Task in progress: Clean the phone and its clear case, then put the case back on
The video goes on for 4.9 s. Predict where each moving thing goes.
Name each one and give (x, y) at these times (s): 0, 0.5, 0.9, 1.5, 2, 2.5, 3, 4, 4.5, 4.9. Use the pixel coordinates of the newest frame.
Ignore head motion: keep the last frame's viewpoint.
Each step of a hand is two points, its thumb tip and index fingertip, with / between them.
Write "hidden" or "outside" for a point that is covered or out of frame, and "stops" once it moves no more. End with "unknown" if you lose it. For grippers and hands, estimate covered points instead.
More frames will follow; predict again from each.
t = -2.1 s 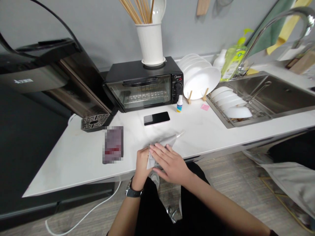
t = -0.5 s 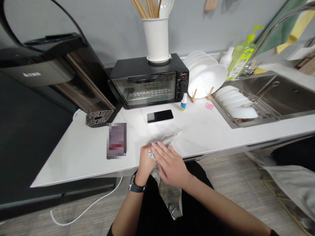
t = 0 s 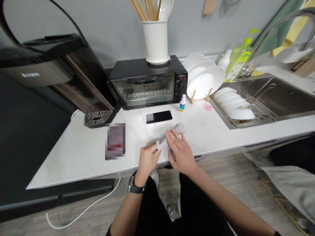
clear phone case: (166, 142) (164, 125) (167, 122) (166, 128) (165, 131) (166, 133) (166, 130) stops
light gray cleaning cloth: (170, 136) (170, 135) (172, 127) (166, 118) (166, 120) (169, 123) (167, 121) stops
left hand: (162, 147)/(163, 150) (165, 128)/(162, 123) (171, 123)/(171, 113) (166, 124)/(164, 124) (156, 114)/(176, 128) (159, 115)/(176, 122) (157, 115)/(177, 126) stops
right hand: (172, 150)/(166, 133) (176, 130)/(172, 129) (175, 118)/(172, 118) (166, 109)/(162, 110) (165, 112)/(166, 116) stops

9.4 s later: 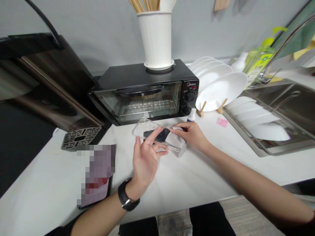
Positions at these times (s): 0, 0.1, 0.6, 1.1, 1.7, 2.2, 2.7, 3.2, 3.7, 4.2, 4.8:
clear phone case: (156, 135) (155, 135) (153, 138) (159, 144) (172, 149) (162, 147) (160, 144) (155, 141) (170, 151) (172, 142) (177, 151)
light gray cleaning cloth: (176, 142) (175, 147) (169, 147) (172, 148) (174, 144) (172, 148) (169, 151) (167, 152) (172, 141) (177, 137) (179, 138)
left hand: (141, 133)/(161, 128) (145, 133)/(156, 125) (157, 136)/(159, 129) (167, 143)/(154, 129) (173, 153)/(162, 131) (167, 149)/(154, 127) (164, 146)/(150, 124) (162, 145)/(148, 124) (169, 152)/(162, 129) (173, 149)/(160, 131) (178, 153)/(167, 135)
right hand: (170, 130)/(170, 133) (166, 136)/(173, 143) (167, 137)/(168, 144) (166, 143)/(170, 146) (169, 134)/(172, 141) (171, 142)/(168, 145) (170, 147)/(167, 148) (168, 152)/(164, 153) (169, 136)/(168, 135) (171, 131)/(172, 127) (171, 128)/(174, 135)

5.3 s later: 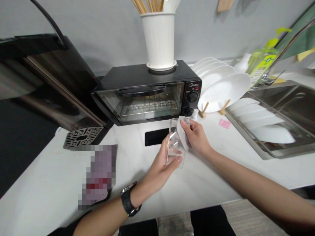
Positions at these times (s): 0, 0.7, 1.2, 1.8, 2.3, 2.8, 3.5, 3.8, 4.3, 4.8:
clear phone case: (177, 143) (163, 139) (158, 132) (156, 130) (155, 129) (157, 131) (163, 135) (163, 135) (164, 138) (170, 142)
light gray cleaning cloth: (183, 134) (180, 140) (173, 143) (172, 136) (171, 137) (170, 132) (175, 141) (174, 136) (173, 144) (175, 140)
left hand: (181, 154)/(173, 134) (151, 134)/(145, 123) (154, 134)/(147, 124) (149, 133)/(143, 124) (152, 137)/(144, 124) (153, 135)/(146, 123) (160, 136)/(153, 125) (160, 136)/(153, 125) (160, 136)/(156, 125) (170, 143)/(162, 125)
right hand: (179, 121)/(180, 128) (174, 124)/(178, 135) (171, 134)/(172, 136) (172, 136)/(175, 132) (171, 132)/(174, 137) (175, 128)/(170, 131) (172, 132)/(178, 140) (178, 125)/(170, 128) (169, 135)/(172, 141) (177, 135)/(178, 138)

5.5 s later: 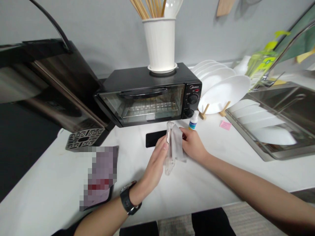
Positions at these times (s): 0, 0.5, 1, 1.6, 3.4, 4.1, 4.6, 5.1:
clear phone case: (170, 148) (172, 150) (174, 147) (172, 145) (167, 143) (174, 154) (164, 138) (177, 153)
light gray cleaning cloth: (177, 142) (179, 137) (182, 139) (177, 137) (175, 147) (183, 136) (182, 135) (180, 146)
left hand: (167, 142)/(170, 132) (169, 145)/(171, 133) (166, 139)/(166, 129) (164, 138)/(166, 128) (159, 136)/(163, 127) (156, 137)/(178, 137) (162, 141)/(160, 135) (173, 149)/(167, 141)
right hand: (178, 139)/(178, 141) (173, 132)/(174, 133) (175, 132)/(179, 137) (174, 133)/(176, 135) (170, 146)/(171, 143) (183, 125)/(177, 123) (181, 126)/(177, 123) (173, 135)/(179, 137)

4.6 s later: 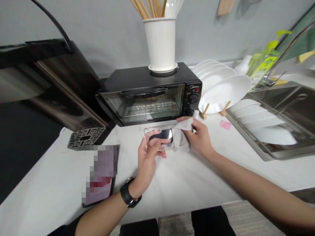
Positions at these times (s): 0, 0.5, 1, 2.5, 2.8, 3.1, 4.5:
clear phone case: (164, 138) (177, 152) (170, 155) (173, 166) (173, 170) (170, 162) (174, 165)
light gray cleaning cloth: (182, 134) (180, 146) (179, 156) (173, 160) (174, 162) (174, 159) (172, 155)
left hand: (162, 140)/(160, 134) (173, 148)/(167, 141) (162, 136)/(159, 133) (156, 134)/(170, 135) (159, 135)/(172, 136) (151, 134)/(165, 132) (158, 134)/(171, 135)
right hand: (181, 126)/(177, 123) (173, 134)/(179, 136) (169, 148)/(172, 151) (167, 144)/(167, 147) (165, 146)/(169, 150) (166, 151)/(168, 148) (168, 143)/(168, 138)

